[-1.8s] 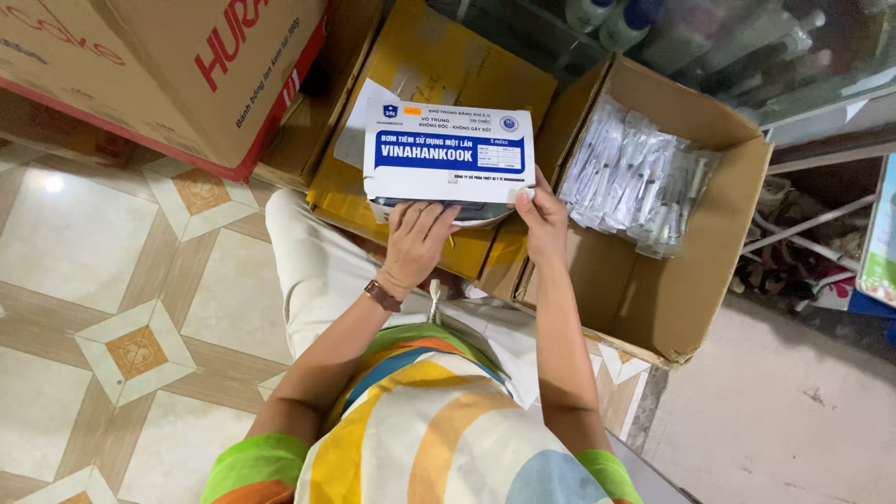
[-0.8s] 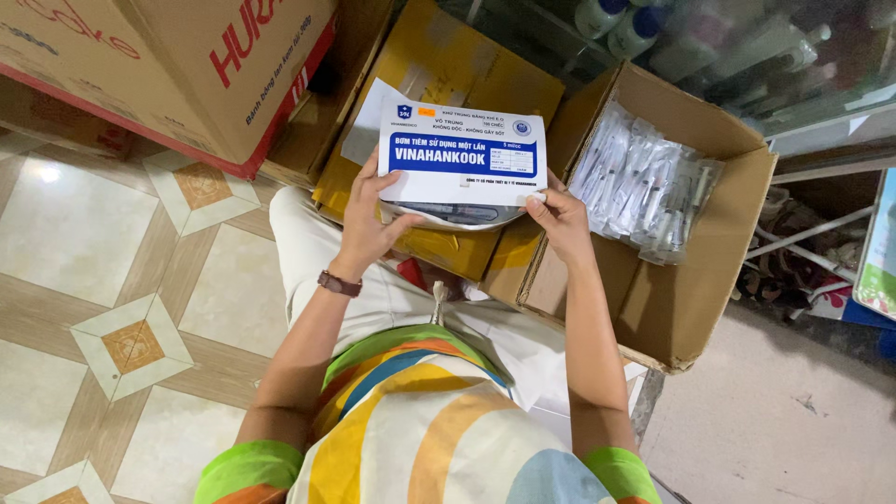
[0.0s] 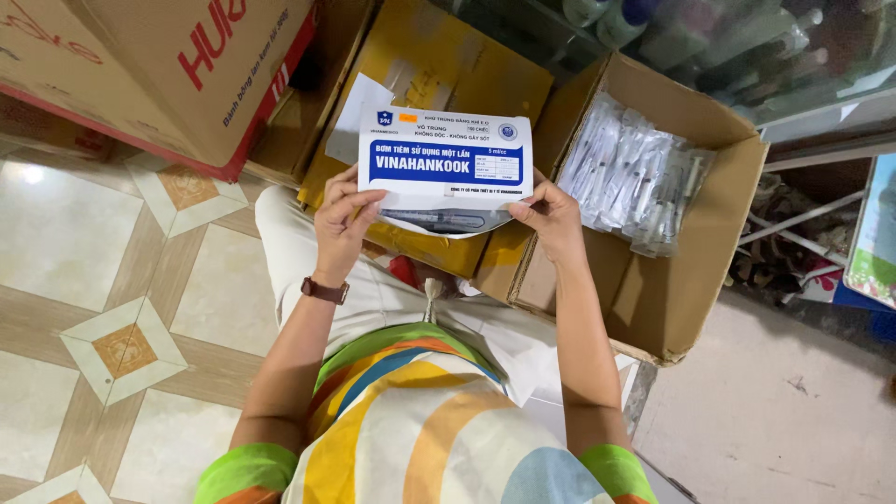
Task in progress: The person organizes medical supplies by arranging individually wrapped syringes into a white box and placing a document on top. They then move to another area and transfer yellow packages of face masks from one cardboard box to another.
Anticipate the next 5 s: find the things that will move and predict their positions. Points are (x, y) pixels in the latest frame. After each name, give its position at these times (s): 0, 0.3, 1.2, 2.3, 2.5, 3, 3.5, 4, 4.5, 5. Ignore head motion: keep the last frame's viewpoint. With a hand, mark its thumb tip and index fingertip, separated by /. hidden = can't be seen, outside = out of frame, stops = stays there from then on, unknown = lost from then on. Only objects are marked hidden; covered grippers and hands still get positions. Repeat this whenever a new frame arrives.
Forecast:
white and blue Vinahankook syringe box: (445, 167) (444, 165) (439, 161) (439, 154) (441, 155) (442, 146) (441, 147) (445, 154) (447, 168) (443, 179)
left hand: (385, 210)/(384, 194) (392, 218)/(384, 192) (390, 210)/(383, 192) (471, 229)/(454, 210) (473, 223)/(453, 210) (478, 198)/(452, 184) (474, 205)/(465, 159) (466, 193)/(468, 142) (459, 210)/(468, 152) (451, 242)/(450, 186)
right hand: (512, 207)/(524, 206) (514, 211)/(525, 209) (477, 210)/(469, 142) (491, 205)/(480, 144) (503, 195)/(490, 146) (497, 224)/(495, 161) (493, 203)/(513, 162) (491, 202)/(523, 194) (480, 232)/(515, 175) (476, 235)/(501, 180)

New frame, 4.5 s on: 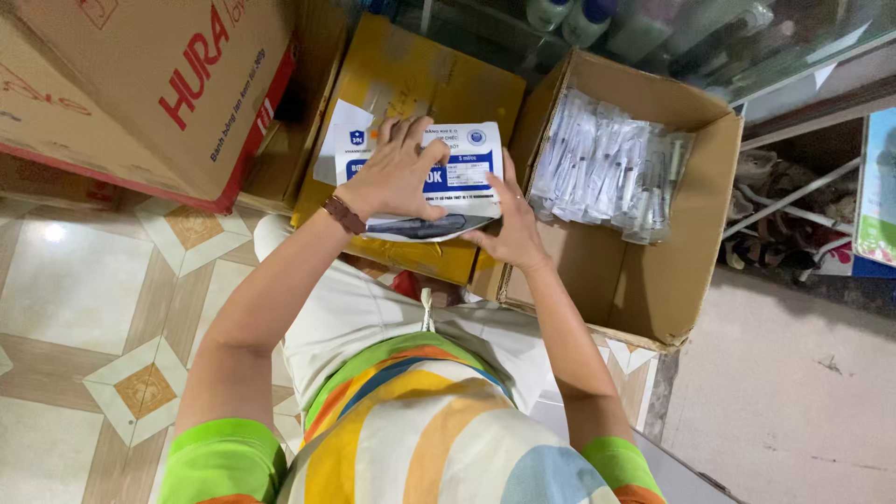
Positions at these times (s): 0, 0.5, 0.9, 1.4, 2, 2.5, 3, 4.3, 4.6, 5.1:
white and blue Vinahankook syringe box: (421, 178) (418, 188) (412, 177) (417, 174) (415, 174) (414, 179) (416, 186) (417, 165) (418, 158) (414, 145)
left hand: (439, 217)/(440, 160) (432, 247)/(425, 194) (405, 240)/(376, 199) (369, 223)/(356, 183) (358, 227)/(343, 181) (348, 229)/(331, 179) (346, 241)/(349, 200) (425, 206)/(386, 181) (460, 217)/(416, 196) (467, 182)/(425, 156)
right hand: (461, 235)/(487, 176) (458, 239)/(473, 183) (458, 229)/(471, 176) (456, 229)/(471, 175) (428, 225)/(405, 160) (437, 215)/(390, 158) (446, 234)/(396, 199) (443, 209)/(406, 169) (407, 136)/(419, 93) (394, 116)/(421, 94)

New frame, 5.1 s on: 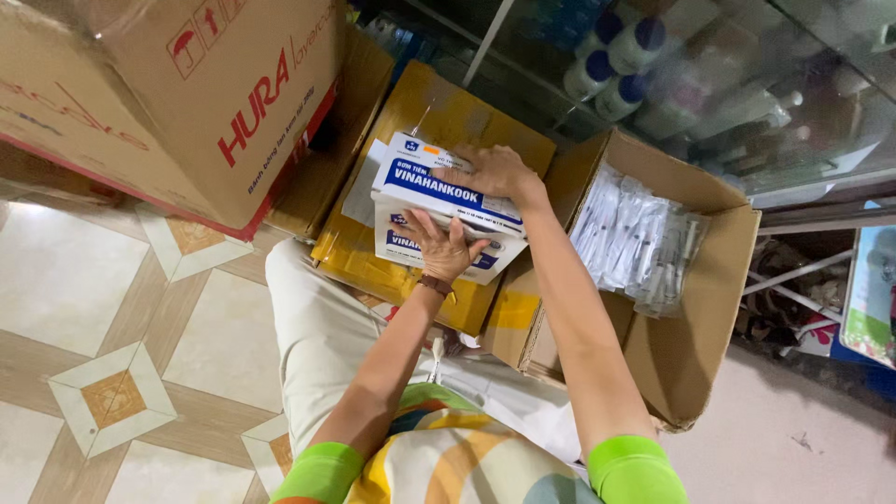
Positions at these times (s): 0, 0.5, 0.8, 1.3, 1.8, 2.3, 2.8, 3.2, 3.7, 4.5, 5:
white and blue Vinahankook syringe box: (448, 203) (454, 211) (452, 215) (453, 221) (450, 224) (445, 227) (450, 230) (447, 235) (440, 275) (442, 269) (441, 266)
left hand: (492, 243)/(458, 217) (483, 257)/(457, 230) (478, 264)/(440, 238) (450, 263)/(439, 241) (428, 262)/(427, 238) (419, 264)/(425, 245) (396, 212)/(372, 165) (396, 236)/(394, 207) (389, 294)/(373, 237) (396, 298)/(369, 217) (400, 308)/(454, 233)
right hand: (437, 177)/(460, 154) (447, 225)/(431, 174) (448, 239)/(426, 203) (452, 277)/(426, 234) (459, 282)/(470, 232) (472, 279)/(487, 256) (498, 274)/(545, 244) (501, 273)/(507, 248) (506, 298)/(510, 273) (510, 301)/(518, 272) (518, 304)/(512, 273)

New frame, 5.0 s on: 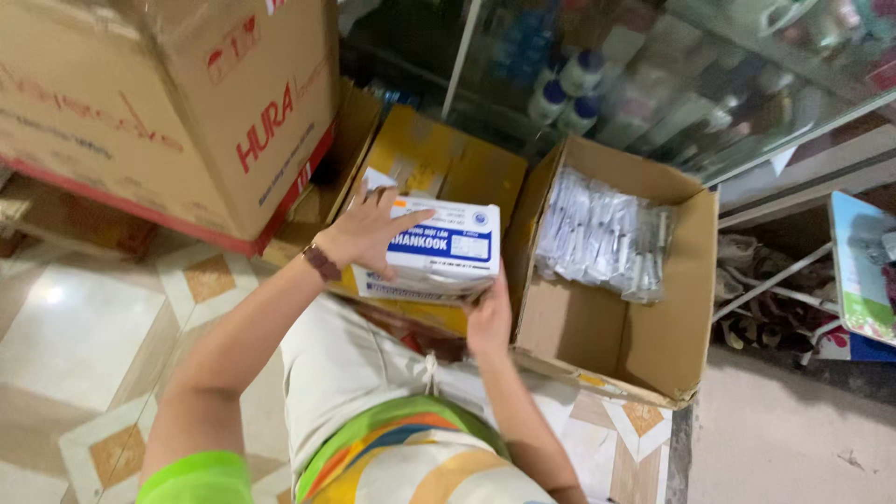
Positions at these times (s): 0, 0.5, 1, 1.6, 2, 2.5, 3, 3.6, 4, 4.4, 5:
white and blue Vinahankook syringe box: (426, 246) (442, 255) (431, 248) (432, 253) (412, 219) (395, 35) (429, 20) (435, 1) (422, 35) stops
left hand: (390, 285)/(432, 211) (424, 296)/(442, 218) (369, 234)/(369, 215) (393, 301)/(374, 268) (375, 266)/(352, 240) (382, 99)/(357, 91) (407, 35)/(380, 24) (421, 16)/(400, 9) (380, 136)/(372, 128) (451, 236)/(451, 223) (492, 298)/(496, 284)
right hand: (499, 277)/(493, 255) (465, 301)/(440, 298) (429, 321)/(442, 298) (398, 353)/(460, 291) (376, 322)/(405, 260) (396, 131)/(406, 82) (410, 109)/(436, 51) (408, 150)/(414, 133) (461, 181)/(460, 160) (496, 287)/(504, 259) (493, 314)/(521, 284)

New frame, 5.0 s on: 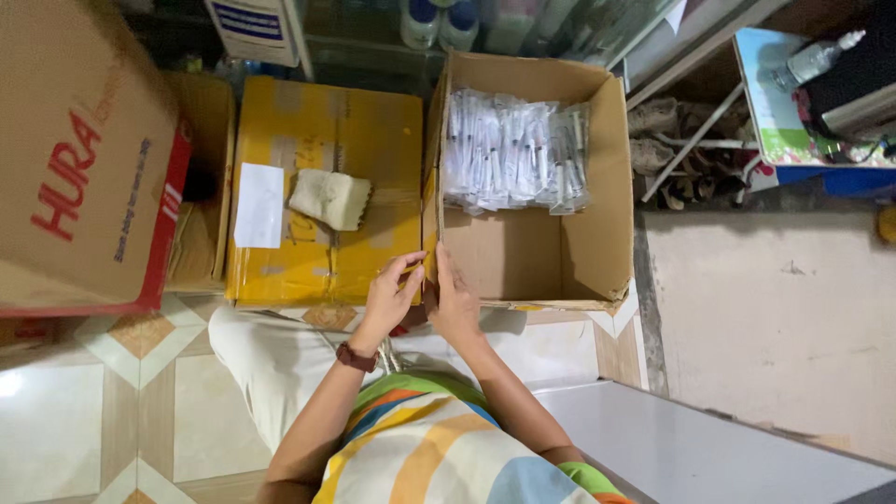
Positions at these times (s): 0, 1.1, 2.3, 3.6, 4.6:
left hand: (421, 268)/(420, 251) (419, 178)/(424, 170) (345, 200)/(338, 202) (303, 263)/(316, 260) (323, 371)/(338, 364)
right hand: (428, 282)/(444, 245) (425, 279)/(441, 236) (404, 279)/(405, 250) (352, 329)/(345, 336) (346, 406)/(348, 400)

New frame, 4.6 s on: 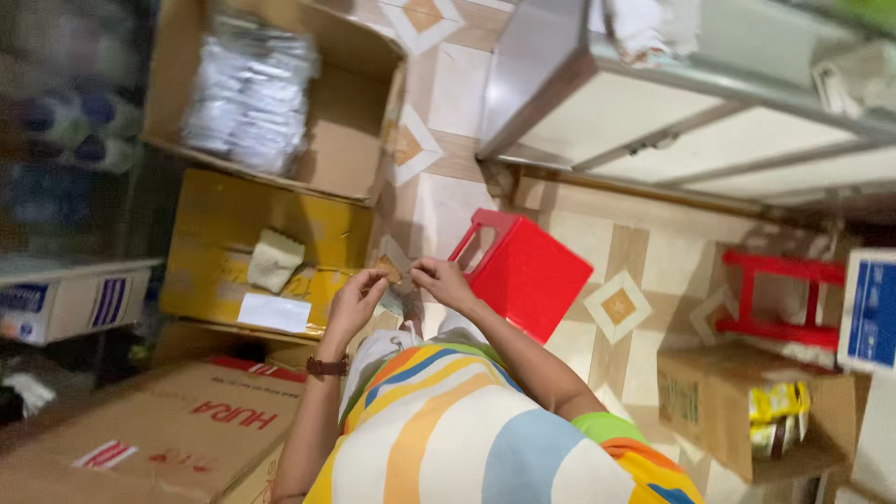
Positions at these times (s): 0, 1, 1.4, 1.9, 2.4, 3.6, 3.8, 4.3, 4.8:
left hand: (384, 282)/(384, 273) (587, 298)/(583, 291) (615, 282)/(611, 275) (658, 206)/(656, 201) (692, 260)/(686, 254) (843, 269)/(840, 260) (840, 267)/(835, 260) (825, 318)/(821, 309) (813, 437)/(808, 428)
right hand: (414, 273)/(413, 271) (602, 314)/(595, 312) (622, 288)/(614, 285) (647, 253)/(642, 247) (706, 293)/(697, 284) (803, 346)/(795, 339) (798, 335)/(789, 328) (784, 363)/(778, 354) (780, 419)/(778, 412)

